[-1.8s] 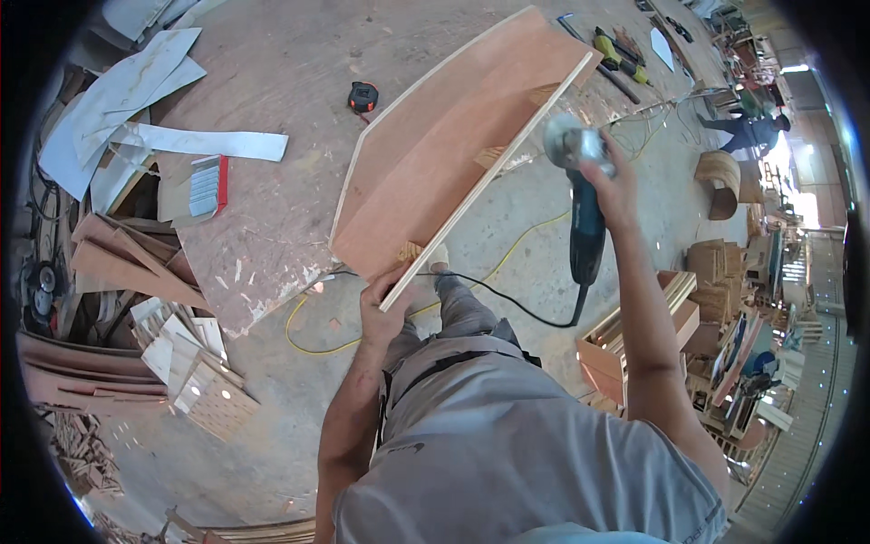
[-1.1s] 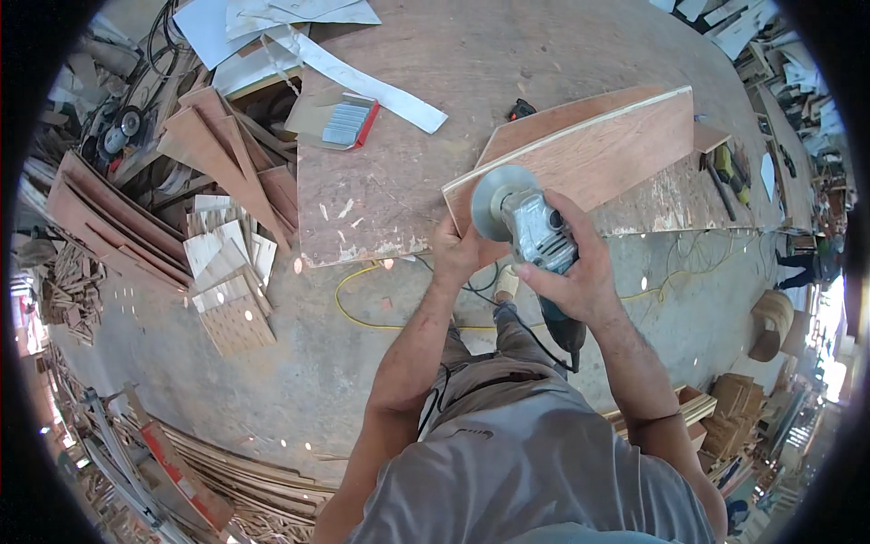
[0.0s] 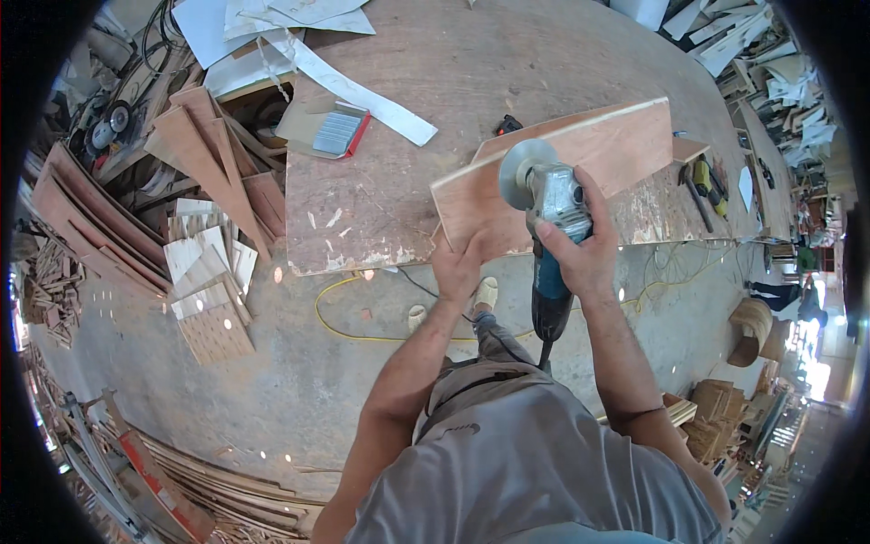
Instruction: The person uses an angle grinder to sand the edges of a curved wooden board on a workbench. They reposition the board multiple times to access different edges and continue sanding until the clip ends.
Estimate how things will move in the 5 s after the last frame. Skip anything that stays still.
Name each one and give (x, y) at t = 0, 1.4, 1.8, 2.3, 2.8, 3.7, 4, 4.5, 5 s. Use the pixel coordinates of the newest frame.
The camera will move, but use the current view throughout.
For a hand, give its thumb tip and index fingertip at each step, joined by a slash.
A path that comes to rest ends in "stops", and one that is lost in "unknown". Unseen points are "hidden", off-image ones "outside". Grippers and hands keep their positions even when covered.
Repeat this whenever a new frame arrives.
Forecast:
teal angle grinder: (555, 234) (584, 203) (603, 209) (576, 196) (678, 173) (614, 180) (649, 192) (537, 240) (654, 212)
left hand: (483, 235)/(473, 222) (479, 256)/(469, 239) (478, 256)/(469, 238) (469, 264)/(463, 250) (458, 271)/(452, 259) (464, 261)/(458, 243) (468, 264)/(463, 245) (477, 270)/(476, 259) (482, 272)/(477, 260)
right hand: (538, 227)/(572, 175) (569, 189)/(589, 155) (587, 209)/(610, 169) (560, 220)/(576, 161) (675, 151)/(683, 136) (596, 183)/(615, 143) (644, 178)/(661, 154) (522, 277)/(531, 206) (644, 199)/(659, 167)

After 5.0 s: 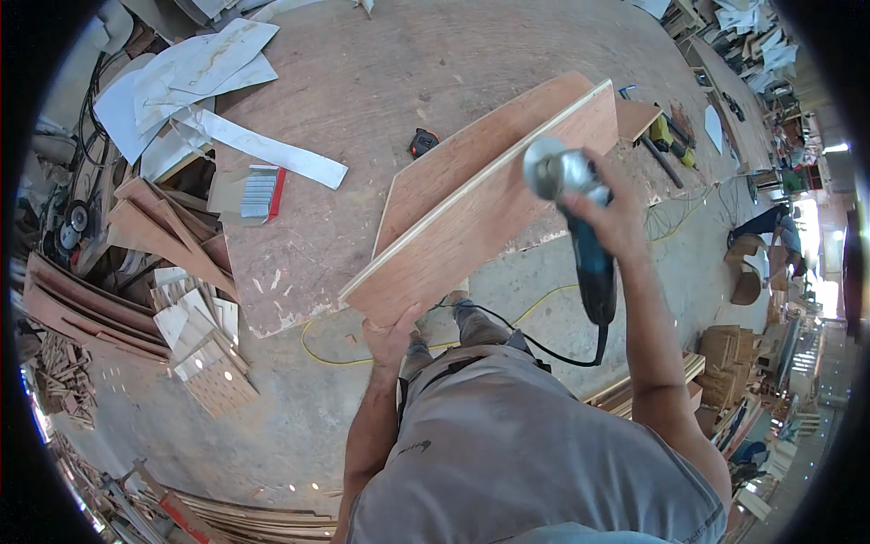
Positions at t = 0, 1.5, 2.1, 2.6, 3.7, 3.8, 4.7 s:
teal angle grinder: (580, 211) (569, 193) (534, 263) (415, 322) (416, 301) (457, 261) (492, 275)
curved plywood board assembly: (483, 194) (488, 191) (474, 198) (468, 196) (487, 178) (482, 179) (501, 189)
right hand: (562, 202)/(581, 154) (550, 199)/(559, 148) (523, 279)/(535, 205) (420, 362)/(399, 286) (417, 333)/(402, 265) (446, 297)/(451, 221) (487, 317)/(484, 240)

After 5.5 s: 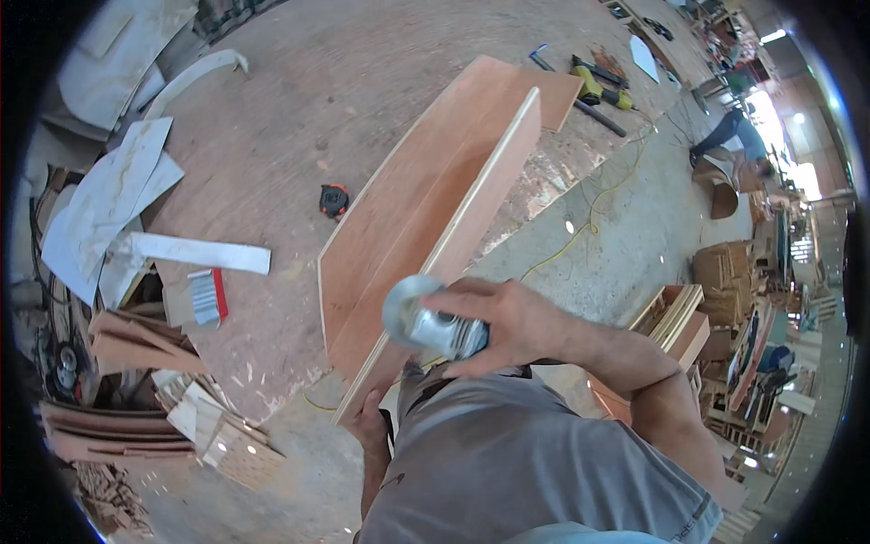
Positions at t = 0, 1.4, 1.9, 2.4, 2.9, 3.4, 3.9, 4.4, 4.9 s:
teal angle grinder: (449, 330) (496, 232) (599, 154) (598, 302) (574, 391) (573, 377) (491, 377) (405, 415) (439, 388)
curved plywood board assembly: (432, 218) (421, 201) (428, 212) (437, 225) (435, 218) (438, 210) (428, 248) (415, 273) (420, 268)
left hand: (373, 393)/(367, 382) (340, 406)/(323, 391) (372, 408)/(363, 404) (384, 398)/(380, 368) (351, 257)/(339, 242) (326, 242)/(342, 211) (333, 241)/(340, 212) (350, 252)/(354, 222) (349, 256)/(360, 226)
right hand: (461, 370)/(431, 298) (497, 271)/(486, 202) (611, 120)/(607, 110) (636, 275)/(602, 264) (620, 370)/(591, 349) (577, 358)/(603, 327) (486, 399)/(492, 346) (408, 436)/(398, 392) (432, 401)/(438, 356)

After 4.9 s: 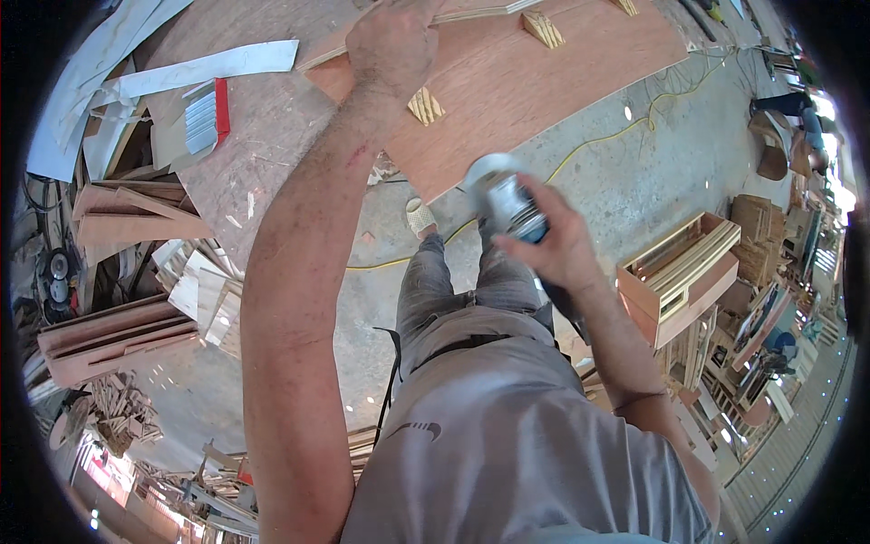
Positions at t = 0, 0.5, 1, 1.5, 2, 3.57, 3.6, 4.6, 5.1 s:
teal angle grinder: (521, 220) (472, 252) (552, 191) (563, 188) (646, 134) (645, 122) (635, 123) (681, 127) (665, 109)
curved plywood board assembly: (514, 57) (513, 63) (507, 58) (519, 50) (525, 43) (537, 21) (539, 22) (552, 21) (534, 24)
left hand: (417, 30)/outside (418, 28)/outside (409, 28)/outside (387, 30)/outside (376, 37)/outside (368, 49)/(364, 20) (369, 51)/(365, 22) (388, 70)/(386, 39) (361, 58)/(362, 29)
right hand: (507, 239)/(525, 174) (466, 285)/(473, 217) (534, 211)/(555, 148) (550, 218)/(565, 153) (632, 139)/(645, 95) (647, 150)/(644, 97) (635, 155)/(630, 98) (681, 115)/(685, 98) (661, 128)/(665, 88)

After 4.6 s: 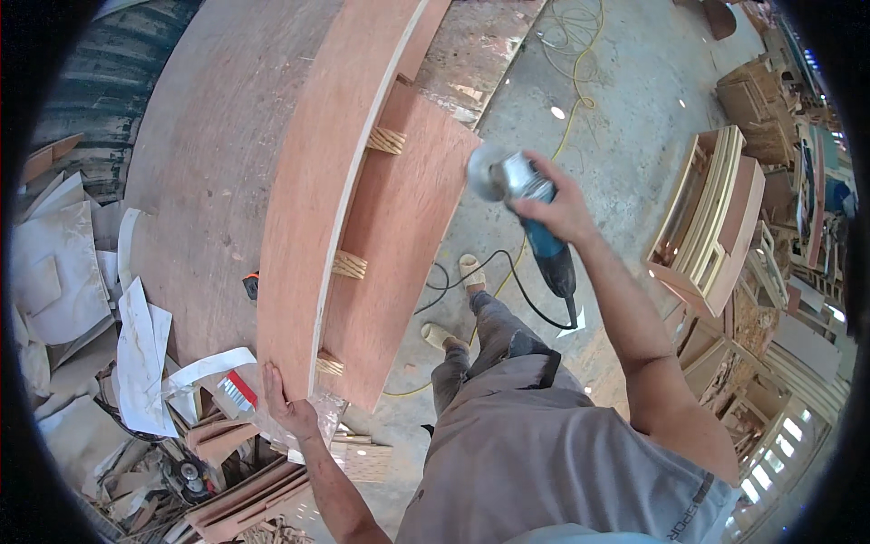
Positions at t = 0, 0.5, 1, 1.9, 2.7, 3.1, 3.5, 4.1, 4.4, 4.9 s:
teal angle grinder: (533, 211) (482, 238) (547, 187) (394, 438) (410, 429) (380, 433) (490, 314) (551, 226) (537, 166) (497, 113)
curved plywood board assembly: (356, 218) (353, 221) (341, 238) (332, 294) (344, 300) (341, 291) (339, 283) (320, 200) (319, 184) (333, 164)
left hand: (288, 382)/(273, 367) (275, 376)/(261, 359) (268, 367)/(251, 350) (260, 334)/(246, 319) (272, 343)/(256, 320) (276, 347)/(262, 322) (278, 348)/(262, 327) (233, 311)/(225, 310) (368, 276)/(338, 253) (369, 282)/(344, 257)
right hand: (517, 207)/(526, 156) (489, 266)/(469, 213) (523, 178)/(531, 119) (411, 453)/(375, 431) (413, 442)/(393, 408) (387, 451)/(366, 419) (442, 310)/(456, 246) (538, 223)/(547, 159) (531, 153)/(518, 103) (495, 115)/(462, 79)

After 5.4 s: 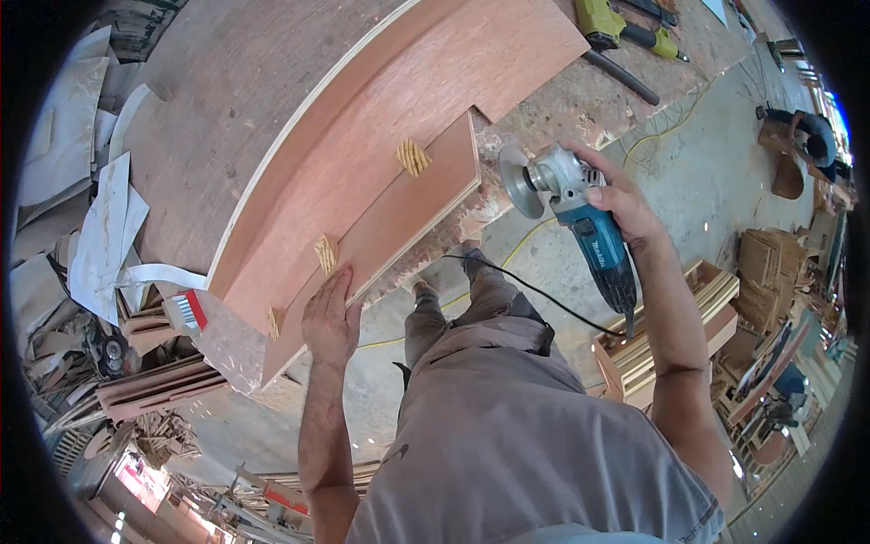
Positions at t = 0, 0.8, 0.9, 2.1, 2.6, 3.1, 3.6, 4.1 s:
teal angle grinder: (585, 220) (553, 236) (550, 238) (544, 246) (577, 310) (521, 371) (365, 455) (277, 438)
curved plywood board assembly: (374, 174) (374, 177) (375, 177) (372, 177) (328, 222) (295, 310) (284, 284) (284, 296)
left hand: (361, 302)/(348, 270) (362, 302)/(347, 273) (362, 301)/(347, 273) (285, 357)/(280, 346) (280, 368)/(268, 354) (288, 396)/(295, 381) (287, 358)/(278, 345) (308, 368)/(301, 363)
right hand: (590, 197)/(560, 150) (570, 214)/(549, 162) (567, 220)/(546, 165) (519, 258)/(540, 183) (625, 275)/(575, 258) (530, 386)/(553, 303) (348, 477)/(346, 422) (293, 446)/(249, 421)

